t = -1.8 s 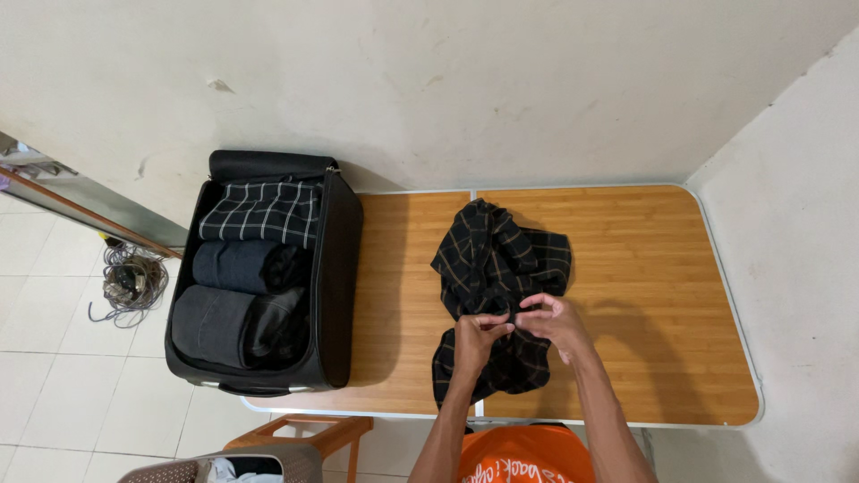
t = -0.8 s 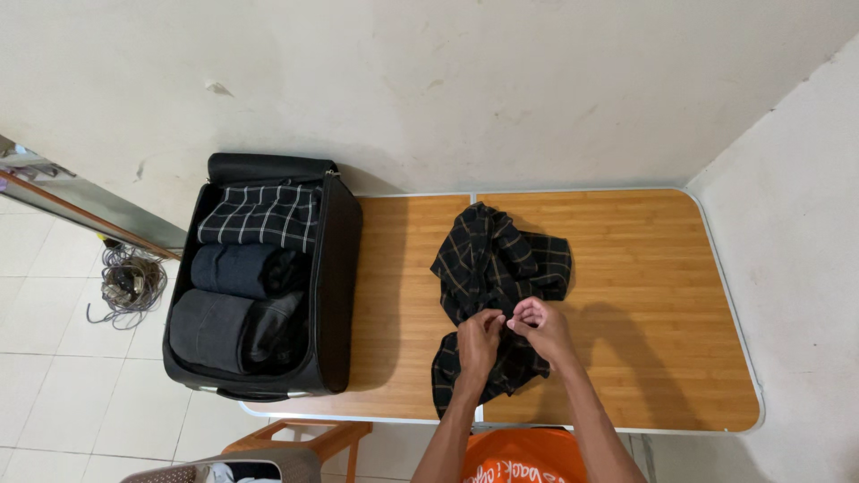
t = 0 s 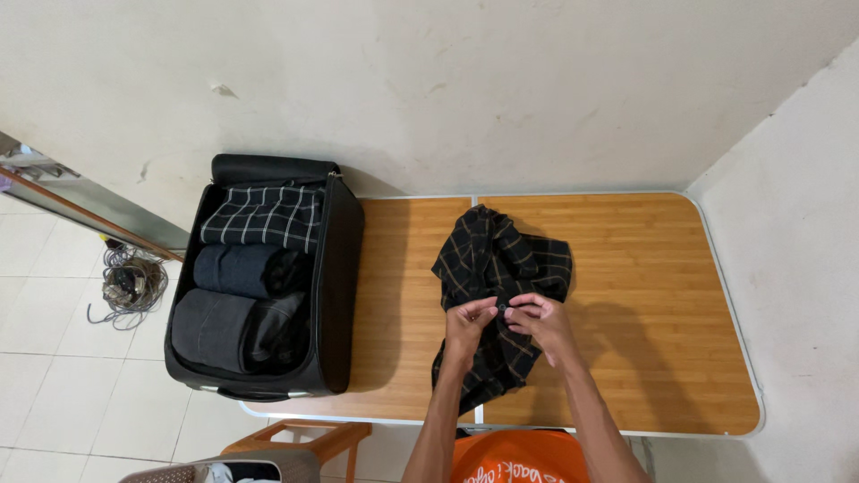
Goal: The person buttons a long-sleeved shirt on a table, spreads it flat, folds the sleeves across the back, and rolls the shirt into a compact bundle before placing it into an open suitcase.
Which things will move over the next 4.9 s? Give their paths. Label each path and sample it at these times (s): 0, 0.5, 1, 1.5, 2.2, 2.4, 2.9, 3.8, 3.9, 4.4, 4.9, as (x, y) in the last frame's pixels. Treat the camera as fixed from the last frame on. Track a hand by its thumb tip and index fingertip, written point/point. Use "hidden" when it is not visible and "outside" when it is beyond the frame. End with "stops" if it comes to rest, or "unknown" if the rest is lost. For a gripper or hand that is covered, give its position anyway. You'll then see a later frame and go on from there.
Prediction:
black long-sleeved shirt with tan checks: (499, 284) (492, 291) (484, 298) (481, 292) (510, 265) (521, 261) (530, 266) (542, 258) (551, 246) stops
left hand: (497, 309)/(496, 299) (463, 275)/(471, 269) (519, 347)/(501, 329) (461, 335)/(465, 337) (448, 270)/(437, 251) (522, 287)/(517, 273) (498, 295)/(503, 282) (441, 243)/(444, 236) (437, 219)/(436, 209) (435, 283)/(435, 275) (427, 242)/(434, 231)
right hand: (509, 310)/(510, 302) (515, 313)/(523, 282) (538, 310)/(528, 297) (535, 304)/(535, 293) (640, 226)/(642, 216) (629, 238)/(629, 227) (685, 256)/(679, 251) (656, 204)/(667, 203) (691, 180)/(695, 180) (651, 270)/(667, 266) (655, 226)/(663, 220)

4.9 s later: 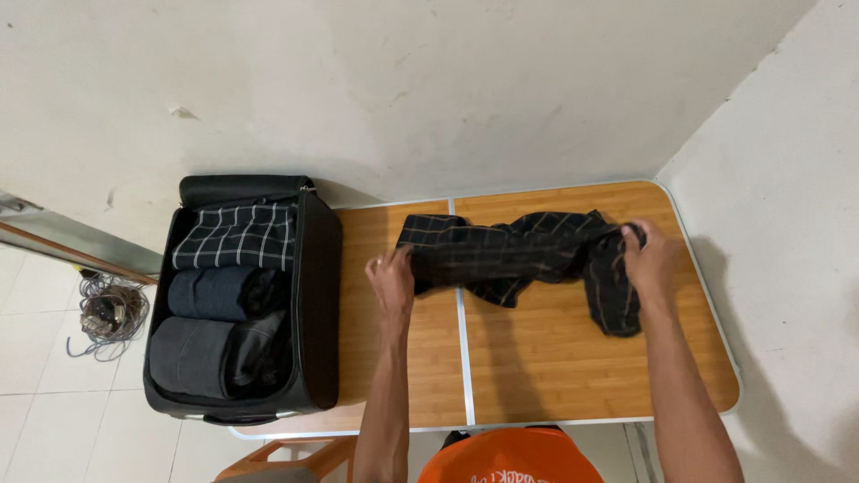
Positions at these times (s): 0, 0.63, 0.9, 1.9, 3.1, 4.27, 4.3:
black long-sleeved shirt with tan checks: (523, 255) (514, 299) (508, 297) (501, 305) (511, 302) (487, 309) (489, 310)
left hand: (402, 257)/(409, 247) (416, 359)/(421, 352) (452, 359)/(439, 333) (543, 372)/(561, 332) (540, 360)/(541, 321) (433, 264)/(431, 246) (433, 269)/(429, 248)
right hand: (623, 227)/(630, 221) (586, 358)/(586, 358) (549, 339)/(547, 317) (586, 331)/(588, 324) (573, 383)/(587, 398) (498, 249)/(496, 234) (496, 250)/(494, 232)

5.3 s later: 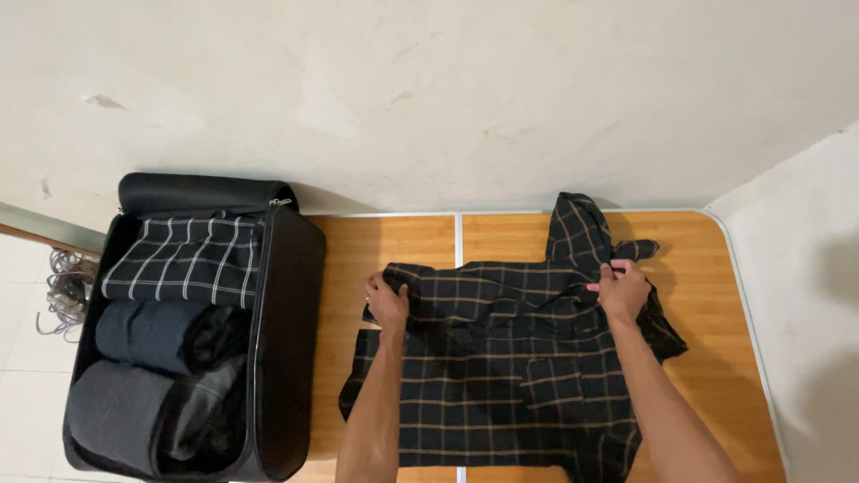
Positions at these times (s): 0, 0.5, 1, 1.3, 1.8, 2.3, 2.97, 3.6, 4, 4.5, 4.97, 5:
black long-sleeved shirt with tan checks: (507, 356) (504, 348) (501, 344) (500, 341) (501, 345) (503, 332) (507, 333) (505, 340) (507, 338) (508, 328) stops
left hand: (404, 286)/(380, 273) (350, 252)/(336, 240) (382, 269)/(379, 276) (375, 271)/(387, 265) (379, 259)/(376, 263) (357, 249)/(361, 240) (369, 280)/(366, 282) (363, 288)/(356, 283) (370, 266)/(374, 262) (354, 256)/(352, 245) (379, 241)/(377, 239) (376, 240)/(379, 239)
right hand: (604, 265)/(606, 266) (612, 259)/(615, 258) (548, 300)/(551, 277) (565, 251)/(570, 244) (567, 247)/(576, 256) (607, 213)/(599, 213) (537, 306)/(542, 282) (525, 338)/(528, 311) (527, 338)/(529, 311) (527, 333)/(530, 306) stops

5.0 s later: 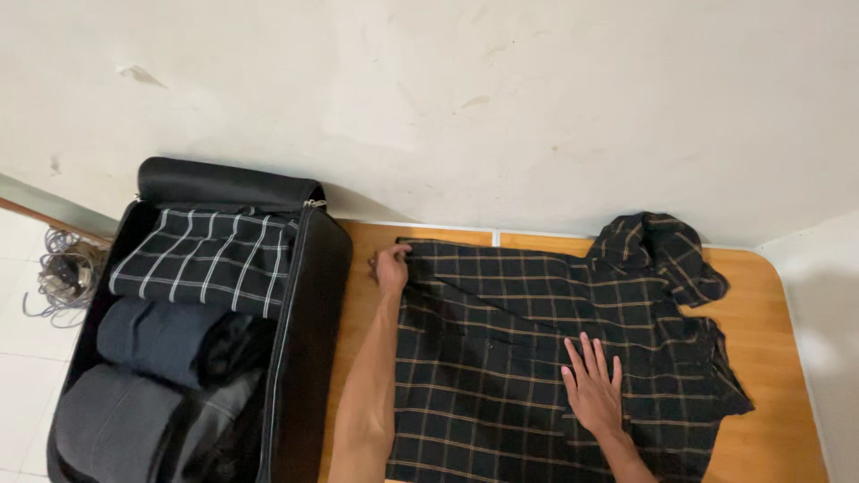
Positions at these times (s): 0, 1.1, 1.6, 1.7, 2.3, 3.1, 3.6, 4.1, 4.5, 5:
black long-sleeved shirt with tan checks: (548, 360) (540, 344) (541, 359) (545, 357) (528, 367) (535, 378) (551, 385) (534, 375) (531, 372) (536, 377)
left hand: (406, 257)/(408, 255) (382, 453)/(365, 452) (387, 332)/(372, 321) (392, 320)/(373, 313) (496, 394)/(486, 362) (497, 412)/(476, 381) (573, 362)/(571, 333) (573, 364)/(569, 338) (570, 362)/(567, 336) (615, 395)/(630, 357)
right hand: (564, 367)/(569, 339) (401, 273)/(393, 253) (451, 344)/(453, 318) (476, 362)/(482, 335) (530, 392)/(536, 363) (668, 424)/(686, 402) (721, 345)/(710, 320) (738, 342)/(738, 331) (713, 345)/(724, 344) (710, 375)/(730, 361)

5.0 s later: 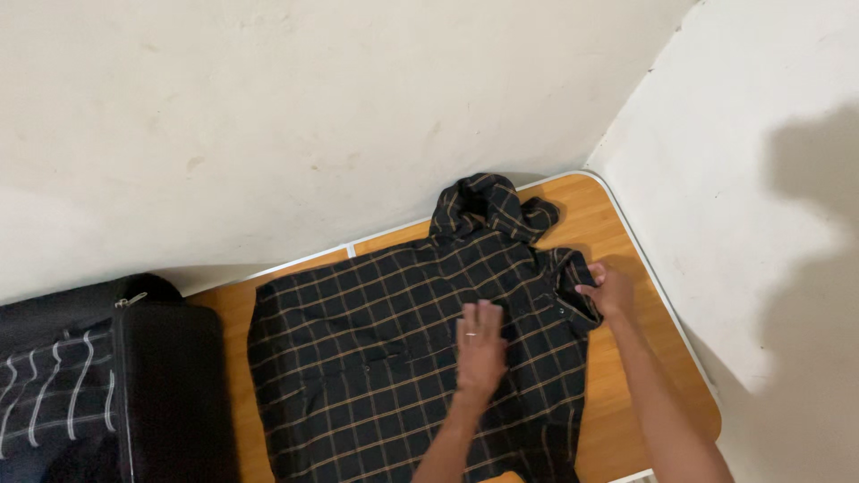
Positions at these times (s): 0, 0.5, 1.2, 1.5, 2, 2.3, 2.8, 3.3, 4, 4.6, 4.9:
left hand: (495, 347)/(495, 309) (525, 356)/(525, 323) (529, 355)/(529, 322) (532, 354)/(531, 322) (517, 341)/(512, 310) (431, 313)/(417, 283) (512, 349)/(503, 314) (513, 351)/(503, 313) (497, 242)/(480, 217) (462, 211)/(443, 191) (477, 259)/(464, 231)
right hand: (573, 293)/(586, 274) (585, 304)/(604, 314) (568, 319)/(574, 299) (577, 285)/(581, 286) (541, 269)/(550, 253) (468, 281)/(454, 262) (470, 244)/(483, 237) (508, 220)/(505, 216) (564, 270)/(566, 256) (567, 245)/(573, 265) (504, 270)/(499, 246)

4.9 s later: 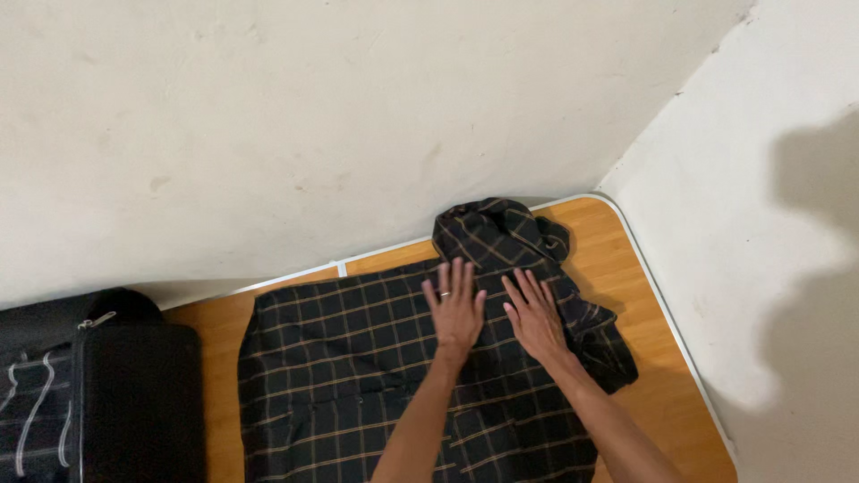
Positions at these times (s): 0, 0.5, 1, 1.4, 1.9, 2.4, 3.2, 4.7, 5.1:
black long-sleeved shirt with tan checks: (429, 378) (438, 383) (437, 390) (411, 395) (420, 396) (419, 402) (423, 400) (412, 375) (423, 369)
left hand: (482, 287)/(470, 257) (440, 340)/(427, 312) (374, 388)/(354, 361) (325, 426)/(298, 401) outside outside outside (266, 454)/(241, 448) (387, 468)/(368, 434)
right hand: (510, 301)/(507, 275) (453, 345)/(450, 314) (417, 385)/(417, 353) (447, 416)/(442, 380) outside/(491, 458) outside outside (476, 390)/(481, 360) (441, 461)/(447, 427)

